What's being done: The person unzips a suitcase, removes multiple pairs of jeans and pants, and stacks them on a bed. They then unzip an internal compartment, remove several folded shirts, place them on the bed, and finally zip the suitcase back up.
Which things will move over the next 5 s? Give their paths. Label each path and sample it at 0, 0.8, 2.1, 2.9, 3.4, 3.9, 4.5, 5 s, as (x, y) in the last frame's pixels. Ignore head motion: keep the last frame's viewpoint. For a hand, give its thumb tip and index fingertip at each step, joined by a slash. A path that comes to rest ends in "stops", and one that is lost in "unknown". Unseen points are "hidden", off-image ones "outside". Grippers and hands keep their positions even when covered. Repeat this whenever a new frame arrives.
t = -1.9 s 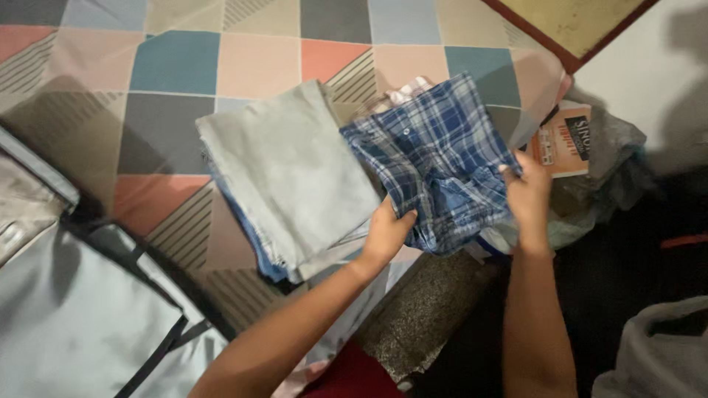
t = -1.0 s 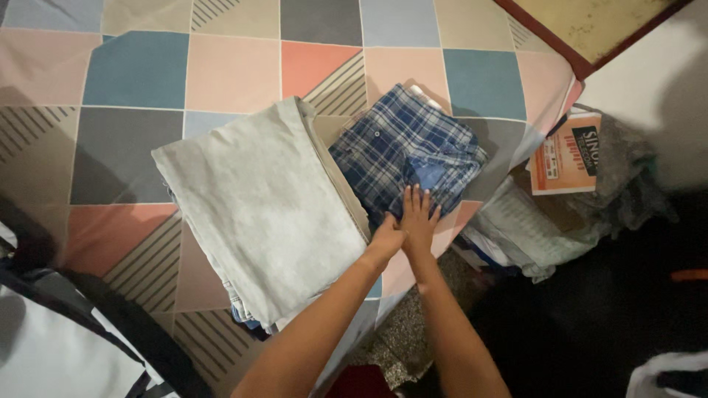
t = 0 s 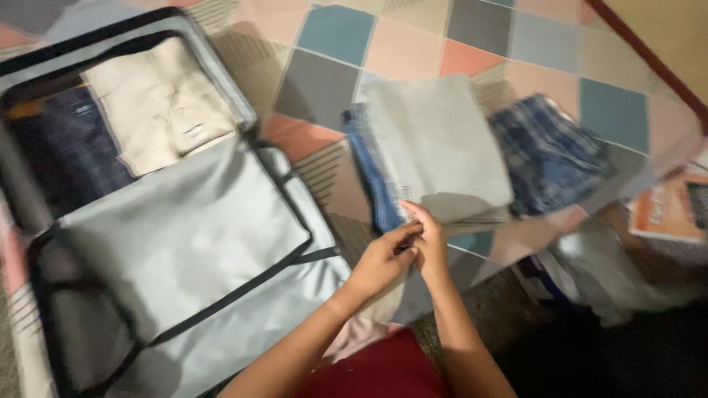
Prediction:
cream folded shirt: (158, 105) (158, 105) (143, 93) (205, 270) (205, 276) (281, 261) (564, 224) (632, 164)
left hand: (411, 253)/(418, 227) (154, 221)/(148, 203) (178, 227)/(143, 201) (210, 332)/(210, 317) (203, 337)/(195, 322) (239, 319)/(237, 287) (508, 233)/(518, 190) (586, 172)/(592, 133)
right hand: (408, 233)/(404, 202) (183, 208)/(168, 196) (138, 92)/(133, 80) (262, 261)/(251, 244) (264, 248)/(258, 251) (336, 221)/(334, 216) (673, 219)/(657, 188) outside

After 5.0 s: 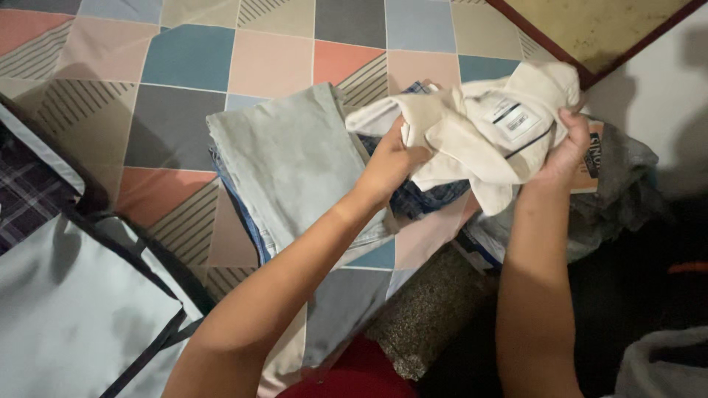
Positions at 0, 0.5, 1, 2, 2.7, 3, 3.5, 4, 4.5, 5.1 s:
cream folded shirt: (476, 130) (401, 135) stops
navy shirt with thin white checks: outside outside outside outside outside outside outside (85, 322) (145, 333) (197, 282)
left hand: (430, 152)/(429, 109) (418, 219)/(414, 213) (398, 225)/(420, 204) (75, 340)/(54, 323) outside outside outside outside/(43, 367) outside/(99, 369) (169, 356)/(135, 317)
right hand: (565, 114)/(556, 80) (482, 176)/(493, 170) (408, 208)/(412, 190) (131, 297)/(111, 286) (36, 237)/(32, 229) (54, 241)/(83, 213) outside (205, 312)/(205, 314) (200, 309)/(203, 302) (252, 254)/(268, 253)

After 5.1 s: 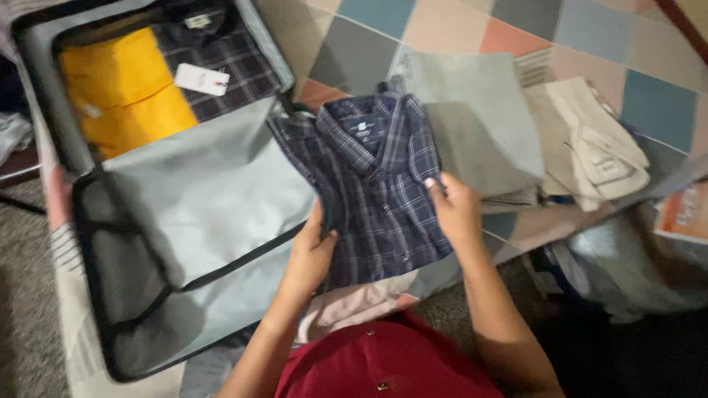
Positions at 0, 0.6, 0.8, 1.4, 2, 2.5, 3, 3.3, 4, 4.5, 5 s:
navy shirt with thin white checks: (371, 188) (610, 148) (608, 137) (581, 136) stops
dark purple plaid shirt with hang tag: (219, 64) (219, 64) (219, 64) (219, 64) (219, 64) (219, 64) (219, 64) (219, 64) (223, 64) (165, 34) (236, 186)
left hand: (334, 235)/(322, 194) (564, 185)/(566, 137) (575, 178)/(569, 132) (530, 207)/(524, 196) (493, 206)/(496, 206) (290, 172)/(291, 170) (192, 152)/(186, 136) (211, 158)/(186, 133) (219, 158)/(190, 134) (222, 164)/(193, 135) (207, 213)/(234, 204)
right hand: (427, 181)/(435, 186) (680, 160)/(688, 168) (685, 140)/(693, 141) (540, 200)/(558, 180) (540, 176)/(533, 163) (308, 164)/(298, 162) (225, 136)/(215, 135) (220, 114)/(213, 104) (232, 113)/(224, 111) (196, 27)/(181, 24) (260, 255)/(244, 257)

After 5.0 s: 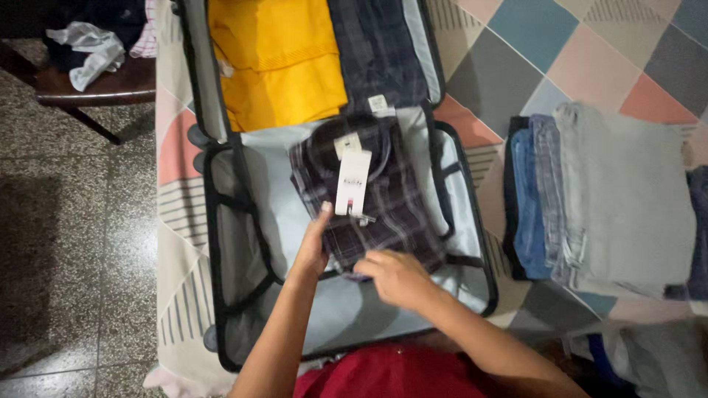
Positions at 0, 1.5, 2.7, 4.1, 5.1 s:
dark purple plaid shirt with hang tag: (365, 193) (673, 262) (702, 222) stops
left hand: (317, 206)/(338, 201) (637, 300)/(635, 258) (646, 302)/(667, 283) (322, 157)/(309, 126) (316, 157)/(307, 129)
right hand: (374, 274)/(357, 270) outside (632, 289)/(645, 281) (357, 141)/(349, 125) (327, 79)/(327, 73)

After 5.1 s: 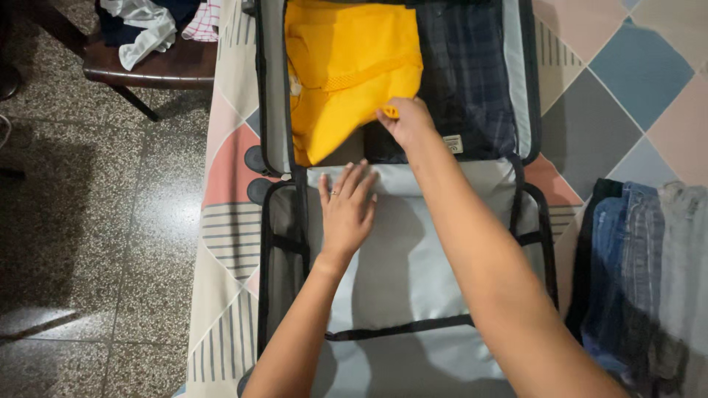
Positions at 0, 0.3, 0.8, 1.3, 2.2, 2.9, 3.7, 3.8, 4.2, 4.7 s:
yellow folded shirt: (348, 75) (382, 113) (430, 285) (460, 313) outside outside stops
dark navy and gray checked shirt: (465, 83) (465, 83) (465, 83) (465, 83) (465, 83) (465, 83) (465, 83) (465, 83) (420, 65) (421, 72)
left hand: (373, 201)/(368, 169) (388, 208)/(395, 193) (362, 276)/(381, 266) (437, 350)/(431, 315) outside outside (460, 217)/(460, 211) (422, 198)/(423, 184) (366, 124)/(353, 101) (379, 115)/(360, 122)
right hand: (390, 98)/(391, 91) (434, 129)/(437, 109) (481, 351)/(473, 321) (518, 329)/(511, 320) outside outside (504, 230)/(492, 206) (481, 199)/(469, 177) (467, 122)/(469, 104) (462, 109)/(486, 112)

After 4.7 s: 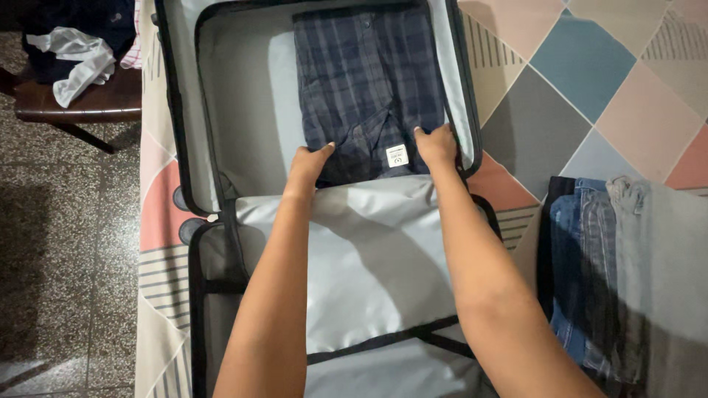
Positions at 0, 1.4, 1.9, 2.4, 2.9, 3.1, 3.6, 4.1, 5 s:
dark navy and gray checked shirt: (371, 94) outside outside outside outside outside outside hidden hidden
gray suitcase divider flap: (360, 265) (360, 265) (360, 265) (360, 265) (360, 265) (344, 237) (342, 290) (342, 91) (325, 92)
left hand: (330, 145)/(314, 151) outside outside outside (345, 315)/(332, 292) (276, 302)/(241, 293) (279, 299)/(275, 292) (207, 91)/(253, 68) (363, 159)/(349, 126)
right hand: (418, 128)/(444, 127) outside outside outside (454, 312)/(450, 291) (422, 289)/(423, 274) (441, 298)/(432, 274) (462, 32)/outside (450, 120)/(450, 125)

